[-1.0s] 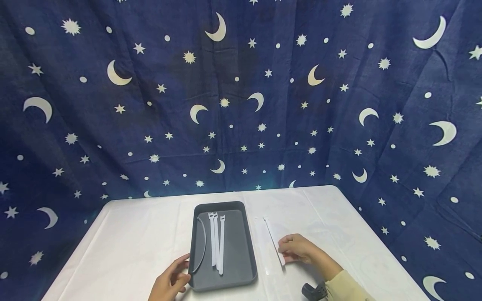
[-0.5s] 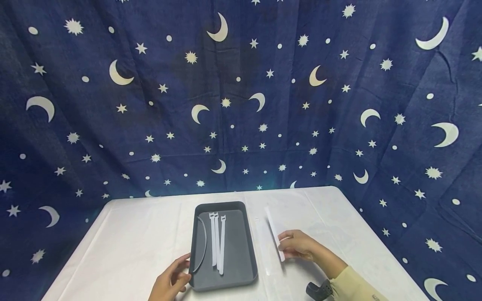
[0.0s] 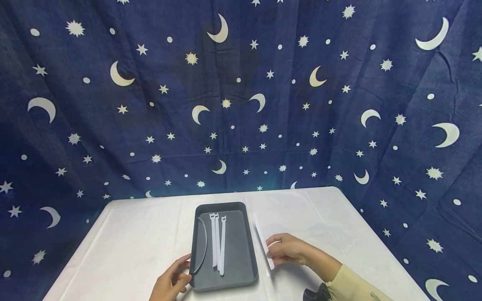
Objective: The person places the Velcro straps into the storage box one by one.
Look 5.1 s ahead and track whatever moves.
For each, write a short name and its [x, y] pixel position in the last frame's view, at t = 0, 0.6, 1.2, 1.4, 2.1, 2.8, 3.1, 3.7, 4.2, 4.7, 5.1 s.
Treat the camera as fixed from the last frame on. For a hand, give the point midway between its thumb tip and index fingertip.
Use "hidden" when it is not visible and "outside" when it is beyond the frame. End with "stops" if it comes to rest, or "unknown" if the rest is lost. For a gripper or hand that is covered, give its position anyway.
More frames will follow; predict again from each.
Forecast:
white Velcro strap: [264, 242] [248, 243] [239, 241] [237, 240] [233, 242] [228, 244] stops
right hand: [268, 253] [253, 256] [243, 256] [241, 255] [234, 255] [230, 255] [230, 254] [260, 246] [270, 253] stops

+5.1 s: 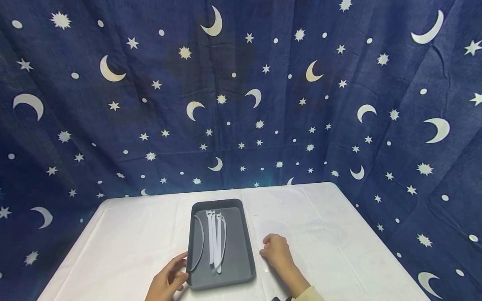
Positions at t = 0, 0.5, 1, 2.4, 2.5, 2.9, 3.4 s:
white Velcro strap: [261, 244] [261, 243] [261, 243] [257, 238] [253, 236] [244, 236] [237, 241]
right hand: [264, 250] [263, 249] [262, 248] [258, 234] [255, 234] [246, 235] [237, 239]

